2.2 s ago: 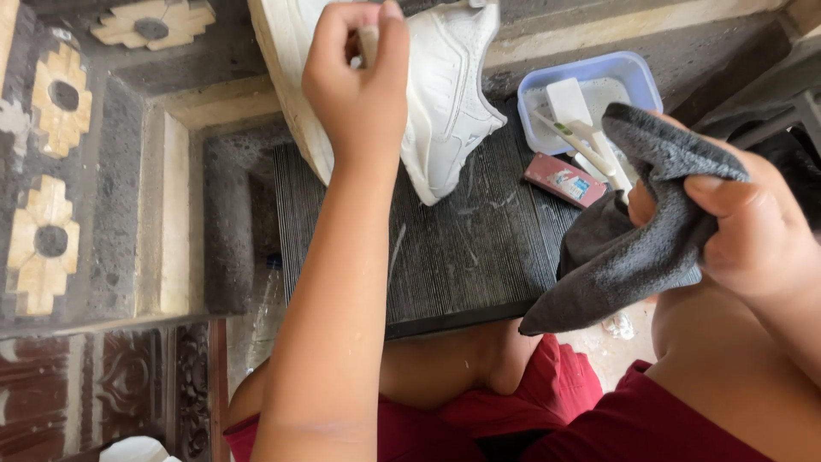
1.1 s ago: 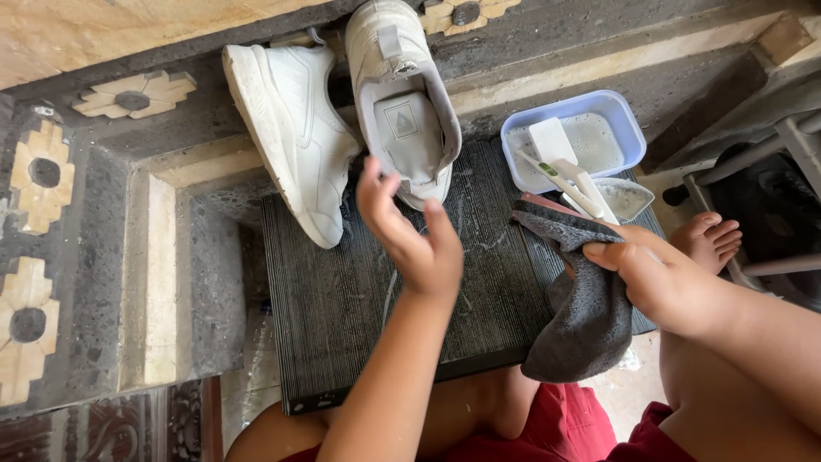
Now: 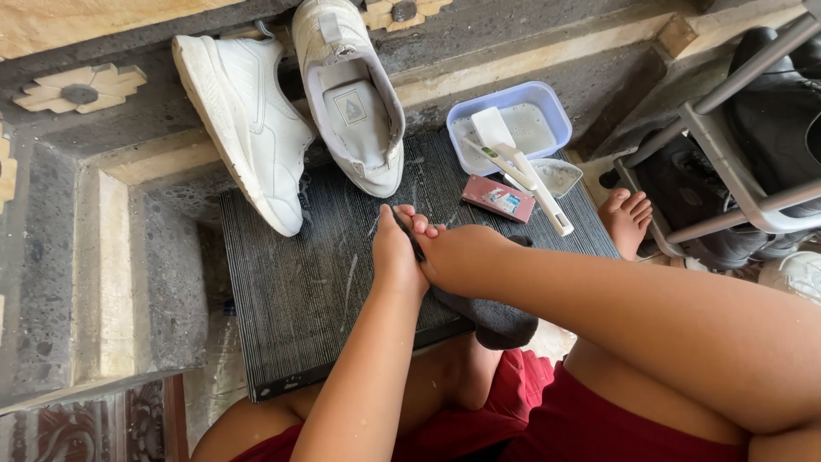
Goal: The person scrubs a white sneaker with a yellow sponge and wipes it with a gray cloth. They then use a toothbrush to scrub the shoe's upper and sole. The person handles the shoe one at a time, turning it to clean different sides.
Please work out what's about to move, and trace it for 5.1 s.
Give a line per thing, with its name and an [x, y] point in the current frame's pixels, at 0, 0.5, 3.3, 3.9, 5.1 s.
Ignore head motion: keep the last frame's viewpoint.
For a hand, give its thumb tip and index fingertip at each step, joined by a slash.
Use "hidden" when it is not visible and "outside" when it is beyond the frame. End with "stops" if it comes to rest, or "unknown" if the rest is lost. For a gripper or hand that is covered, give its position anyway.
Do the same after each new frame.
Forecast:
white sneaker: [350, 96] [350, 96] [350, 96] [350, 96] [368, 193]
gray cloth with yellow underside: [490, 314] [464, 327] [585, 293] [405, 280] [462, 239]
left hand: [384, 208]/[411, 213] [332, 216]/[353, 227] [447, 331]/[456, 309] [353, 211]/[352, 198] [332, 218]/[336, 208]
right hand: [430, 264]/[420, 236] [440, 308]/[398, 265] [568, 174]/[594, 146] [398, 238]/[394, 194] [486, 151]/[469, 149]

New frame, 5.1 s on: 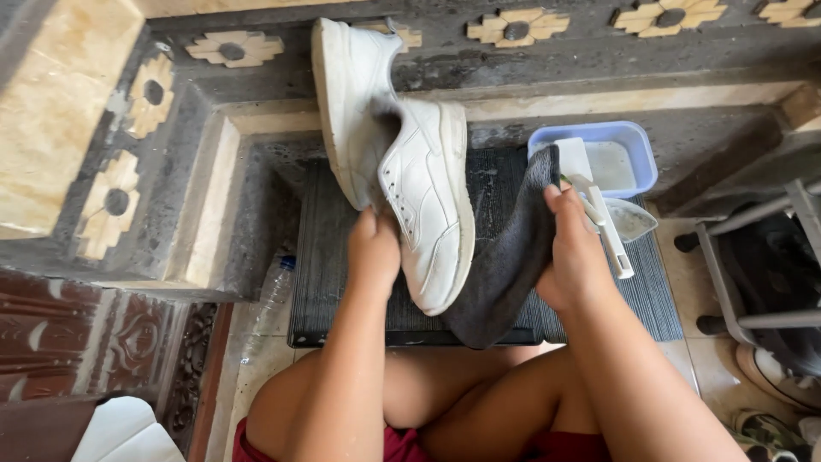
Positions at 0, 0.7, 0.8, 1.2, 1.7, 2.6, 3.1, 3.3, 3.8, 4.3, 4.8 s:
white sneaker: [428, 199] [454, 216] [453, 216] [481, 206] [433, 185] [484, 178] [475, 180] [472, 178] [468, 182] [440, 202] [437, 196]
gray cloth with yellow underside: [507, 263] [470, 303] [467, 304] [491, 316] [464, 310] [466, 311] [461, 320] [463, 325] [468, 323] [477, 318] [475, 318]
left hand: [392, 212]/[397, 204] [402, 210]/[415, 211] [392, 210]/[403, 211] [423, 231]/[401, 217] [379, 222]/[407, 214] [427, 240]/[421, 207] [394, 242]/[412, 208] [390, 245]/[405, 205] [436, 253]/[409, 217] [389, 241]/[410, 232] [415, 250]/[442, 236]
right hand: [553, 185]/[536, 180] [475, 253]/[447, 216] [472, 254]/[443, 216] [521, 252]/[515, 229] [449, 256]/[451, 227] [472, 247]/[449, 196] [472, 294]/[435, 259] [474, 303]/[434, 277] [482, 300]/[438, 288] [508, 269]/[499, 221] [503, 257]/[518, 210]

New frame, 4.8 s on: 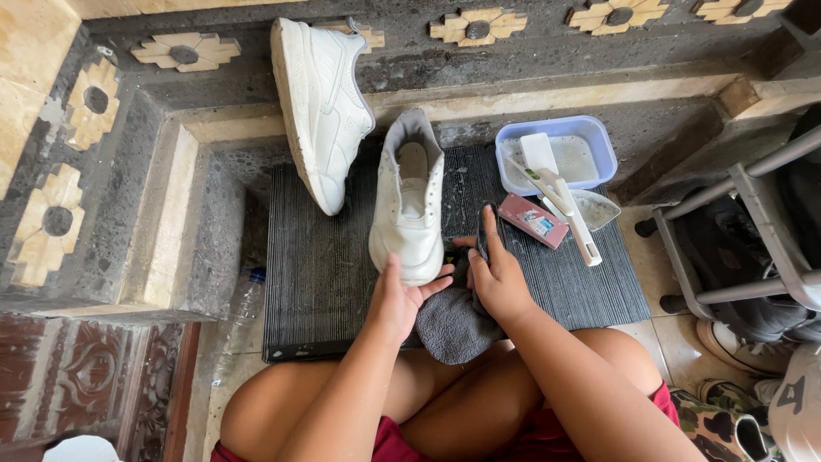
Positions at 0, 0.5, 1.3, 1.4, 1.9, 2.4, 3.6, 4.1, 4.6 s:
white sneaker: [408, 199] [420, 172] [420, 159] stops
left hand: [391, 254]/[417, 238] [447, 277]/[442, 241] [363, 227]/[407, 211] [357, 227]/[406, 210] [355, 230]/[405, 211] [352, 233]/[404, 210] [362, 225]/[411, 208] [375, 218]/[418, 209] [365, 219]/[411, 203]
right hand: [479, 255]/[490, 208] [477, 247]/[502, 203] [432, 287]/[416, 269] [433, 285]/[413, 257] [428, 287]/[409, 270] [425, 283]/[396, 264] [457, 249]/[443, 201] [450, 247]/[415, 228] [434, 261]/[406, 230]

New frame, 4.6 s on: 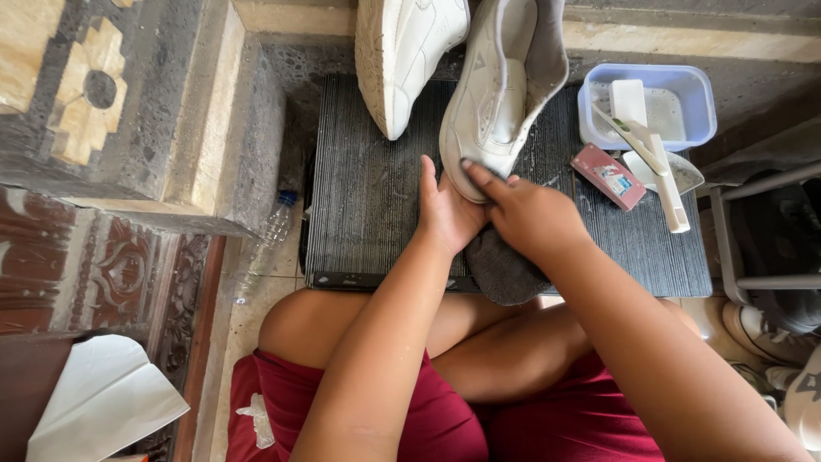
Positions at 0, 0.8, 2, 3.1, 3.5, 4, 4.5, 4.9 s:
white sneaker: [500, 92] [528, 88] [491, 76] [487, 72] [506, 64] [500, 77] stops
left hand: [424, 148]/[475, 138] [516, 193]/[452, 114] [439, 155]/[480, 151] [462, 148]/[503, 122] [459, 154]/[501, 131] [454, 157]/[489, 141] [453, 152]/[494, 139] [433, 154]/[504, 140]
right hand: [497, 204]/[471, 166] [526, 203]/[540, 149] [519, 209]/[529, 158] [496, 194]/[490, 155] [529, 166]/[535, 99] [521, 174]/[553, 115] [504, 185]/[503, 133] [545, 180]/[563, 129]

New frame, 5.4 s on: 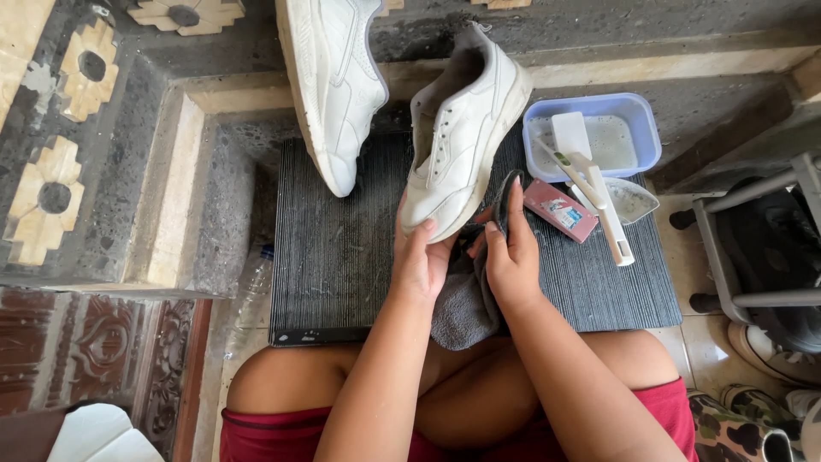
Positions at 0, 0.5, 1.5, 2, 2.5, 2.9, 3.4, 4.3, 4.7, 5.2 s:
white sneaker: [462, 131] [433, 95] [440, 115] [441, 117] [441, 117] [441, 117] [441, 117] [441, 126] [441, 116] [443, 118]
gray cloth with yellow underside: [463, 302] [465, 298] [465, 296] [449, 303] [451, 303] [453, 302] [451, 302] [455, 302] [446, 282] [444, 292]
left hand: [435, 216]/[417, 179] [450, 184]/[379, 146] [462, 208]/[384, 174] [424, 226]/[389, 184] [426, 229]/[407, 197] [427, 231]/[413, 201] [426, 231]/[415, 200] [428, 230]/[416, 199] [424, 226]/[422, 206] [433, 217]/[421, 206]
right hand: [498, 226]/[519, 182] [497, 227]/[516, 184] [497, 219]/[474, 224] [463, 239]/[453, 233] [458, 244]/[447, 214] [460, 244]/[448, 218] [458, 239]/[449, 214] [457, 239]/[453, 201] [443, 173]/[454, 113] [441, 206]/[441, 147]

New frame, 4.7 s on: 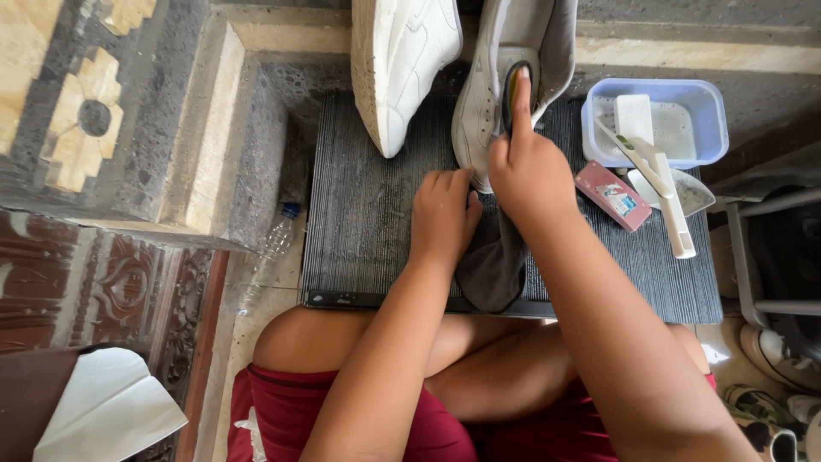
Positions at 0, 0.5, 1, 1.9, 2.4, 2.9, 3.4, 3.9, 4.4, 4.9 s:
white sneaker: [511, 80] [510, 82] [512, 80] [505, 63] [503, 134] [480, 137] [497, 128] [497, 145] [504, 139] [510, 142]
gray cloth with yellow underside: [493, 257] [489, 267] [493, 268] [515, 276] [501, 284] [498, 284] [495, 287] [500, 284] [496, 290] [511, 288]
left hand: [470, 197]/[470, 176] [478, 189]/[469, 176] [482, 192]/[473, 173] [519, 159]/[456, 105] [524, 202]/[462, 168] [489, 195]/[460, 172] [504, 227]/[441, 167] [446, 200]/[459, 194] [445, 194]/[487, 187] [451, 193]/[506, 187]
right hand: [507, 142]/[527, 76] [497, 177]/[505, 114] [506, 182]/[506, 120] [540, 211]/[572, 165] [518, 231]/[528, 173] [507, 253]/[491, 221] [516, 252]/[509, 207] [523, 236]/[540, 180] [514, 267]/[496, 221] [562, 246]/[583, 197]

